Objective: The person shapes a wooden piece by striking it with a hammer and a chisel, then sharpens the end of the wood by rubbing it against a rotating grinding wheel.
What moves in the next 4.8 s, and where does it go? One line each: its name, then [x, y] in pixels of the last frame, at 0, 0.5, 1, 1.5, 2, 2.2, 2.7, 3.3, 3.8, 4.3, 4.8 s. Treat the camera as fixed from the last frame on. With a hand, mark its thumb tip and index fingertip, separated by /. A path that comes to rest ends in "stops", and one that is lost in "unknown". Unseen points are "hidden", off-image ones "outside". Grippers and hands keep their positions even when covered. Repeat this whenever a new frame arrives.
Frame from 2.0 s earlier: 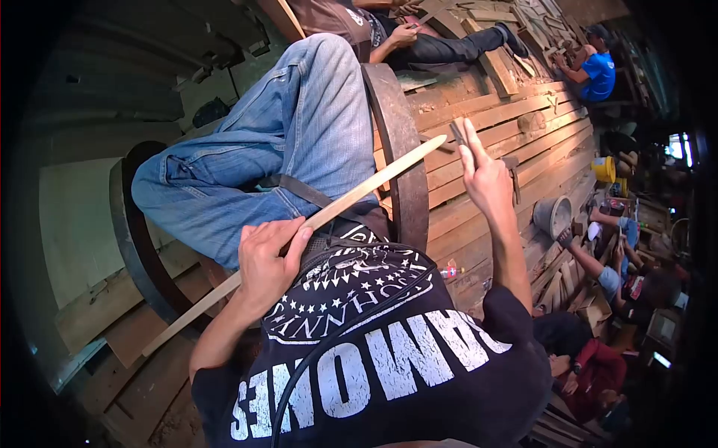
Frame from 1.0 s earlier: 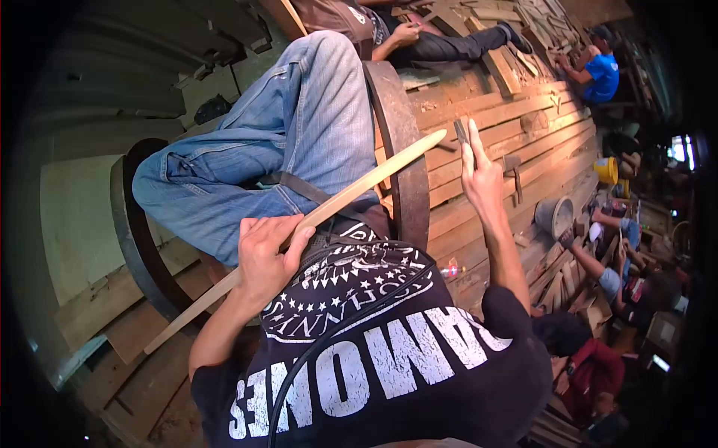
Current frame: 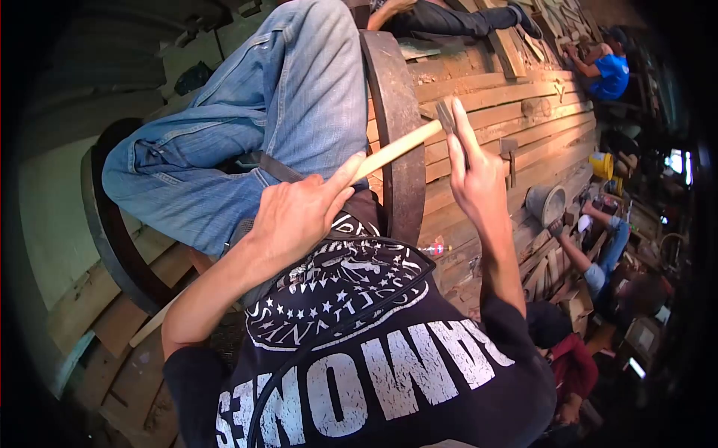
long pointed wooden stick: [372, 164] [370, 164] [372, 162] [370, 161] [369, 156] [369, 155] [367, 154] [367, 152] [357, 139] [340, 127] [345, 168]
small dark sanding block: [447, 118] [444, 119] [438, 101] [443, 130] [437, 101] [442, 118] [440, 110] [454, 118] [439, 112] [432, 92] [433, 123]
left hand: [345, 193]/[358, 151] [345, 194]/[359, 155] [344, 194]/[358, 154] [340, 191]/[354, 153] [343, 187]/[355, 150] [341, 186]/[353, 148] [340, 186]/[352, 148] [341, 184]/[349, 147] [335, 172]/[341, 135] [322, 159]/[328, 120] [316, 201]/[330, 159]
right hand: [452, 140]/[455, 102] [450, 139]/[453, 99] [445, 123]/[446, 83] [447, 146]/[450, 108] [443, 123]/[448, 83] [445, 140]/[451, 100] [444, 128]/[450, 89] [458, 136]/[465, 100] [445, 129]/[448, 89] [443, 114]/[442, 74] [439, 145]/[443, 105]

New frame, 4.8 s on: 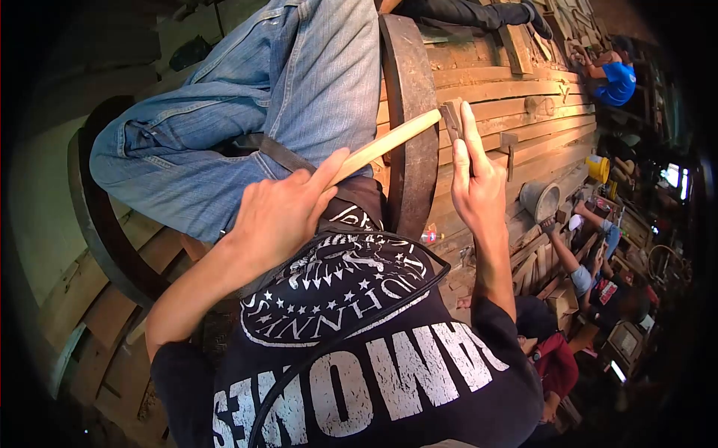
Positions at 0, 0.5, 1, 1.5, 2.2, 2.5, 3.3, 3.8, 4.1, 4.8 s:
long pointed wooden stick: [357, 160] [396, 137] [395, 131] [394, 129] [389, 121] [387, 118] [385, 114] [383, 108] [383, 106] [343, 119]
small dark sanding block: [453, 121] [442, 95] [438, 108] [433, 93] [427, 79] [422, 69] [430, 103] [425, 64] [424, 67] [454, 122]
left hand: [324, 193]/[342, 149] [366, 169]/[383, 126] [365, 165]/[384, 123] [363, 161]/[381, 117] [361, 156]/[373, 110] [358, 154]/[369, 108] [355, 149]/[364, 104] [354, 149]/[363, 104] [354, 146]/[363, 101] [324, 145]/[327, 103]
right hand: [456, 144]/[466, 103] [447, 123]/[454, 81] [445, 128]/[448, 87] [442, 118]/[443, 77] [436, 114]/[440, 72] [438, 97]/[438, 55] [439, 120]/[443, 76] [431, 89]/[433, 47] [435, 92]/[435, 52] [455, 144]/[469, 109]

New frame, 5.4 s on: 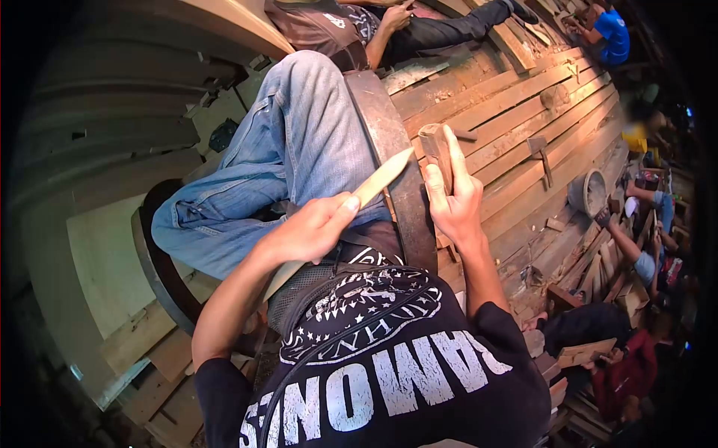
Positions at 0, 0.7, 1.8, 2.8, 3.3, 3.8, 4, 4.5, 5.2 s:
long pointed wooden stick: [368, 189] [387, 195] [400, 192] stops
small dark sanding block: [435, 151] [423, 148] [429, 162] [422, 170] [423, 188] [416, 165] [428, 185] [424, 169] [416, 173]
left hand: [356, 205]/[352, 226] [385, 201]/[367, 201] [396, 210]/[375, 199] stops
right hand: [428, 165]/[448, 125] [417, 167]/[429, 117] [434, 175]/[433, 136] [427, 195]/[425, 154] [429, 207]/[426, 167] [422, 183]/[417, 142] [434, 196]/[429, 157] [430, 190]/[427, 149] [422, 194]/[417, 154]

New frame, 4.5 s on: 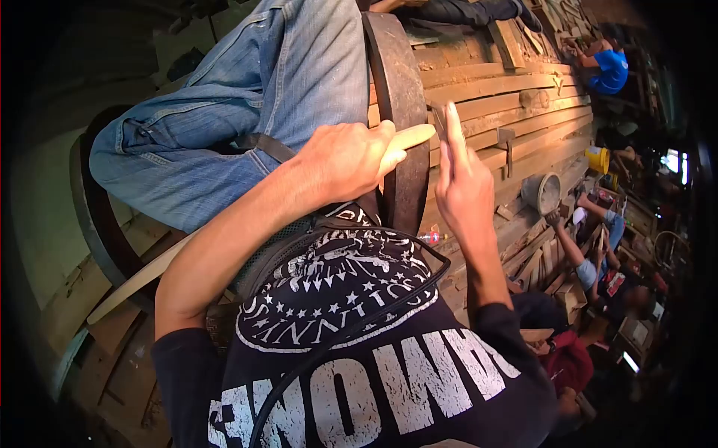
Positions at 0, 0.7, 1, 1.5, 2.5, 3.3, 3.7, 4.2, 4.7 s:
small dark sanding block: [440, 123] [430, 125] [433, 139] [435, 129] [434, 144] [435, 136] [433, 133] [434, 123] [432, 100]
right hand: [439, 146]/[450, 104] [430, 148]/[438, 105] [433, 158]/[441, 115] [434, 155]/[445, 112] [442, 167]/[445, 123] [435, 157]/[444, 114] [433, 154]/[441, 110] [435, 142]/[441, 99] [434, 121]/[439, 77]

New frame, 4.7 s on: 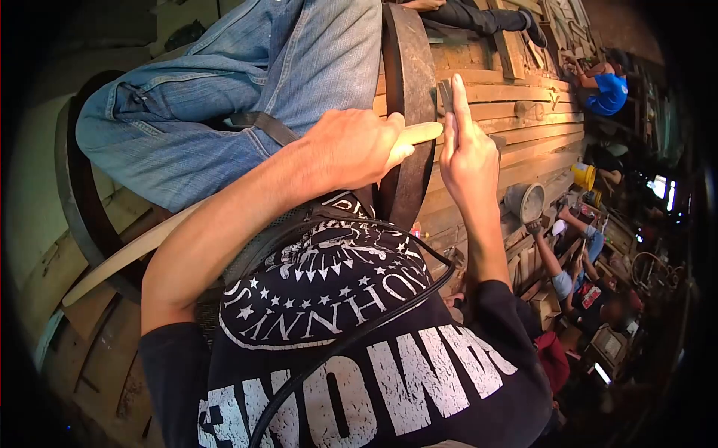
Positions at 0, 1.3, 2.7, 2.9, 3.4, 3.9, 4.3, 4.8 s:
small dark sanding block: [445, 99] [455, 125] [448, 104] [452, 128] [450, 118] [445, 96] [440, 100] [444, 125]
left hand: [407, 151]/[382, 135] [413, 152]/[388, 134] [408, 149]/[391, 132] [406, 146]/[394, 128] [406, 148]/[404, 126] [410, 144]/[390, 126] [409, 144]/[417, 121] [413, 146]/[389, 124]
right hand: [444, 120]/[457, 78] [451, 145]/[465, 104] [450, 128]/[462, 88] [454, 147]/[466, 108] [450, 139]/[462, 99] [445, 123]/[459, 82] [439, 123]/[452, 80] [443, 140]/[454, 97]

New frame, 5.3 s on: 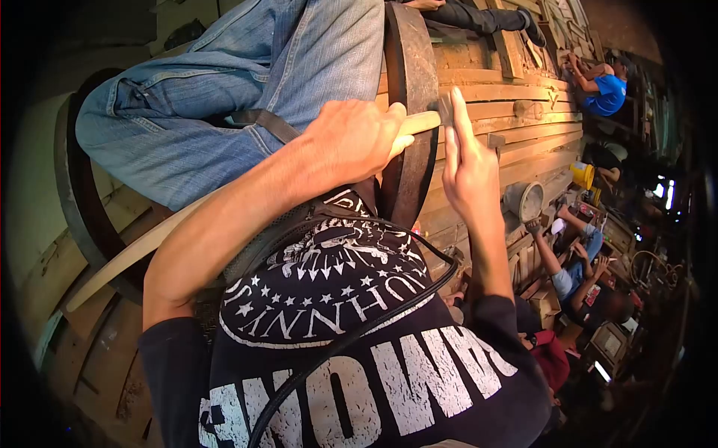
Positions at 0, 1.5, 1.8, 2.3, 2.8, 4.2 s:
long pointed wooden stick: [413, 123] [414, 125] [416, 126] [418, 125] [416, 139] [416, 135]
small dark sanding block: [445, 111] [451, 118] [450, 123] [479, 116] [466, 126] hidden
left hand: [410, 140]/[387, 120] [408, 142]/[384, 125] [410, 144]/[386, 124] [414, 144]/[388, 127] [404, 158]/[392, 142] [410, 158]/[389, 139]
right hand: [446, 131]/[454, 90] [451, 137]/[463, 96] [450, 140]/[461, 100] [476, 129]/[490, 103] [458, 125]/[471, 114] [365, 172]/[368, 177]

